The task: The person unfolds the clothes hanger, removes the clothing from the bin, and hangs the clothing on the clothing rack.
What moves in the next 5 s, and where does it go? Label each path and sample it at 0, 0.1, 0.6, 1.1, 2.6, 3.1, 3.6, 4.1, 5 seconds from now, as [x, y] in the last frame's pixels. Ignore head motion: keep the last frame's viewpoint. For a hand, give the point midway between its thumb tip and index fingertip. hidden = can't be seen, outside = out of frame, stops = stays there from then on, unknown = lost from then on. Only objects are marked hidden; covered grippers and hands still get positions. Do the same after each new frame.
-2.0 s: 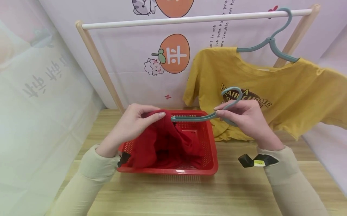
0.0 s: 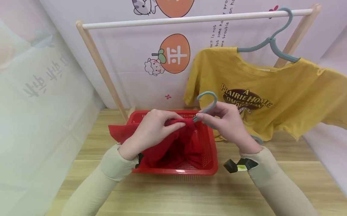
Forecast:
teal plastic clothes hanger: [198, 117] [197, 116] [195, 111] [195, 111] [167, 97] [159, 103] [155, 107] [165, 109] [167, 97]
red T-shirt: [168, 144] [169, 144] [169, 143] [170, 143] [162, 137] [164, 136] [167, 139] [168, 138] [174, 135]
left hand: [188, 124] [189, 123] [187, 119] [188, 118] [164, 109] [155, 114] [150, 117] [160, 119] [165, 109]
right hand: [203, 115] [202, 114] [203, 114] [203, 113] [208, 135] [229, 133] [240, 130] [227, 120] [216, 111]

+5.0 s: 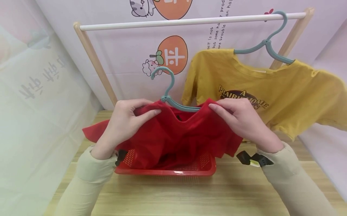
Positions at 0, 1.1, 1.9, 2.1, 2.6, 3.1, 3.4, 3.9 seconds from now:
teal plastic clothes hanger: [165, 98] [211, 88] [195, 101] [193, 101] [176, 89] [147, 77] [154, 79] [177, 91]
red T-shirt: [172, 136] [182, 129] [187, 136] [186, 136] [184, 130] [185, 122] [180, 123] [184, 131]
left hand: [163, 110] [139, 104] [171, 114] [174, 116] [159, 106] [137, 97] [141, 99] [159, 108]
right hand: [214, 112] [225, 106] [211, 115] [210, 116] [238, 109] [271, 107] [261, 104] [223, 107]

